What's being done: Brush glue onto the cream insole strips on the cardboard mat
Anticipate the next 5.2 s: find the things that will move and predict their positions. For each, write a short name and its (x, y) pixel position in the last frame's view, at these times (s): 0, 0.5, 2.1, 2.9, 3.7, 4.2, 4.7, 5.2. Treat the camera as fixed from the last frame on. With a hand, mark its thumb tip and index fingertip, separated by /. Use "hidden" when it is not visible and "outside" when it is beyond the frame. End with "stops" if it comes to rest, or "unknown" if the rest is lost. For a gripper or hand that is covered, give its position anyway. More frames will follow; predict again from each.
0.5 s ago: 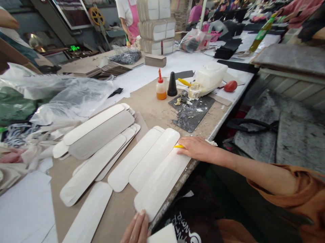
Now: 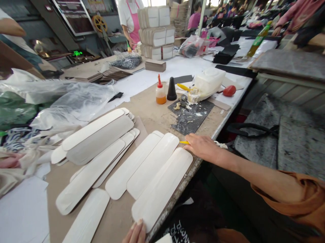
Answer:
yellow-handled glue brush: (202, 144) (205, 158) hidden (196, 184) (202, 168) (200, 171) (201, 165) (170, 219)
bunch of thin translucent strips: hidden outside outside outside outside outside (117, 231) (121, 224)
cream insole strip: (164, 187) (163, 190) (147, 208) (146, 211) (157, 191) (156, 191) (159, 188) (163, 188)
right hand: (185, 147)/(187, 144) (186, 151)/(189, 154) unknown

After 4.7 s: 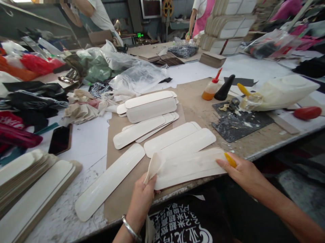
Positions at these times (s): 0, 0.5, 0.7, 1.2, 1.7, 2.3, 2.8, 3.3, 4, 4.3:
yellow-handled glue brush: (240, 170) (193, 194) (191, 193) (227, 190) (251, 182) (250, 186) (242, 187) (234, 185) (205, 188) (236, 180)
bunch of thin translucent strips: (151, 177) (155, 174) (155, 174) (156, 172) (151, 174) (142, 182) (141, 188) (138, 190) (167, 209) (167, 206)
cream insole strip: (189, 168) (192, 169) (190, 168) (190, 172) (187, 171) (189, 173) (192, 173) (183, 176) (180, 170) (180, 170)
left hand: (159, 172)/(156, 186) (163, 170)/(160, 184) (163, 169)/(160, 184) (165, 171)/(161, 185) (162, 172)/(160, 191) (155, 176)/(154, 191) (149, 175)/(151, 184) (151, 180)/(152, 186) (155, 201)/(162, 185) (158, 204)/(162, 184)
right hand: (217, 159)/(219, 163) (173, 190)/(164, 178) (172, 188)/(165, 177) (209, 179)/(199, 166) (235, 173)/(223, 162) (227, 160)/(230, 166) (222, 163)/(230, 171) (214, 162)/(222, 169) (187, 180)/(178, 170) (222, 170)/(207, 158)

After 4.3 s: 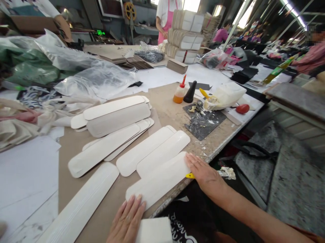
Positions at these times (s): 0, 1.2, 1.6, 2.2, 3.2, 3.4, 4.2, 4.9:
yellow-handled glue brush: (211, 175) (203, 168) (216, 174) hidden (196, 160) (175, 191) (212, 162) (193, 196)
bunch of thin translucent strips: (152, 231) hidden hidden (156, 200) (143, 214) (133, 207) (107, 242) (134, 224)
cream insole strip: (160, 181) (162, 182) (164, 188) hidden (188, 122) stops
thin translucent strip: hidden hidden hidden hidden hidden hidden (181, 163) (177, 208)
right hand: (198, 169)/(185, 160) (197, 160)/(188, 154) (192, 159)/(198, 165) unknown

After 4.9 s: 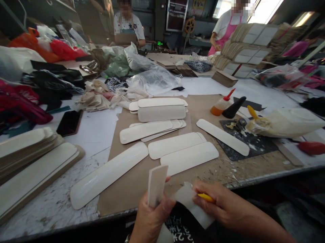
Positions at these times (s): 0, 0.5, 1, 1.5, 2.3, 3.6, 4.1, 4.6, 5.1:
yellow-handled glue brush: (213, 201) (200, 174) (187, 151) (186, 152) (186, 153) (227, 153) (231, 153) (226, 157) (243, 173)
bunch of thin translucent strips: (156, 192) (156, 183) (170, 193) (170, 189) (172, 192) hidden hidden (168, 188) (158, 207)
cream insole strip: (190, 159) (190, 159) (190, 159) (190, 159) (190, 159) (190, 159) (190, 159) (187, 160) (193, 170)
thin translucent strip: (194, 202) (196, 185) (188, 161) (187, 162) (187, 162) (185, 164) (185, 163) hidden hidden
left hand: (173, 195)/(171, 185) (164, 181)/(165, 192) (158, 183)/(167, 176) (156, 180)/(165, 171) (160, 181)/(166, 175) unknown
right hand: (193, 199)/(199, 207) (184, 176)/(192, 182) (177, 158)/(185, 157) (177, 158)/(184, 158) (176, 159)/(182, 161) (210, 148)/(210, 149) (213, 146)/(215, 147) (216, 148)/(215, 150) (222, 165)/(230, 172)

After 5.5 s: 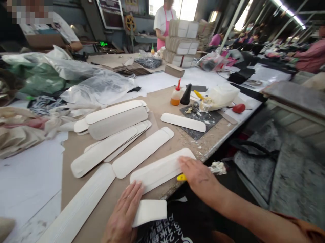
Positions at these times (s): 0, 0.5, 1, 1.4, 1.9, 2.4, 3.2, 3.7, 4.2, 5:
yellow-handled glue brush: (202, 173) (206, 178) (207, 164) (209, 164) (209, 165) (208, 166) (209, 165) (174, 175) (161, 191) (164, 185)
bunch of thin translucent strips: (149, 211) (148, 208) (148, 208) (147, 207) (147, 205) (161, 210) (143, 207) (125, 207) stops
cream insole strip: (163, 170) (163, 171) (164, 171) (164, 169) (166, 170) (168, 169) (169, 168) (168, 163) stops
thin translucent strip: hidden hidden hidden hidden hidden hidden hidden hidden (137, 190) (153, 199)
left hand: (135, 209)/(143, 188) (137, 207)/(143, 188) (136, 207)/(143, 188) (136, 206)/(142, 187) (138, 206)/(143, 187) (145, 208)/(156, 185) (132, 211)/(139, 187) (138, 193)/(149, 194) (135, 201)/(149, 201) (135, 200)/(141, 205)
right hand: (187, 168)/(177, 161) (193, 170)/(183, 160) (199, 157)/(192, 155) (189, 150)/(194, 155) (191, 152)/(192, 156) (189, 155)/(188, 158) (187, 152)/(193, 159) (153, 178)/(158, 178) (137, 185)/(146, 191) (143, 188)/(153, 194)

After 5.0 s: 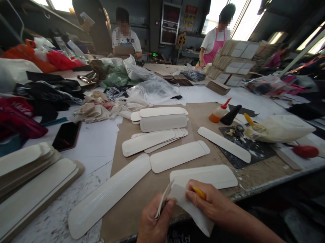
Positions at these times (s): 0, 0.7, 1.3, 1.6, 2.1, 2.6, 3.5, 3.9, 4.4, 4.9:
yellow-handled glue brush: (207, 200) (173, 150) (172, 151) (173, 149) (171, 151) (170, 150) (218, 149) (210, 149) (210, 147) (214, 151)
bunch of thin translucent strips: (164, 201) (162, 188) (161, 184) (161, 183) (161, 183) (162, 183) (161, 183) hidden hidden hidden
thin translucent strip: (193, 209) (178, 160) (183, 160) (180, 160) (179, 161) (181, 160) (179, 160) (176, 161) (176, 161) hidden
left hand: (177, 200)/(177, 208) (150, 181)/(157, 173) (150, 178)/(157, 175) (146, 180)/(156, 176) (146, 181)/(156, 175) (145, 183)/(156, 178) (143, 183)/(155, 174) unknown
right hand: (184, 192)/(191, 203) (164, 156)/(170, 158) (163, 157)/(168, 159) (164, 154)/(170, 157) (163, 156)/(167, 159) (164, 156)/(167, 159) (203, 148)/(206, 151) (199, 146)/(200, 148) (199, 147)/(200, 150) (205, 145)/(206, 147)

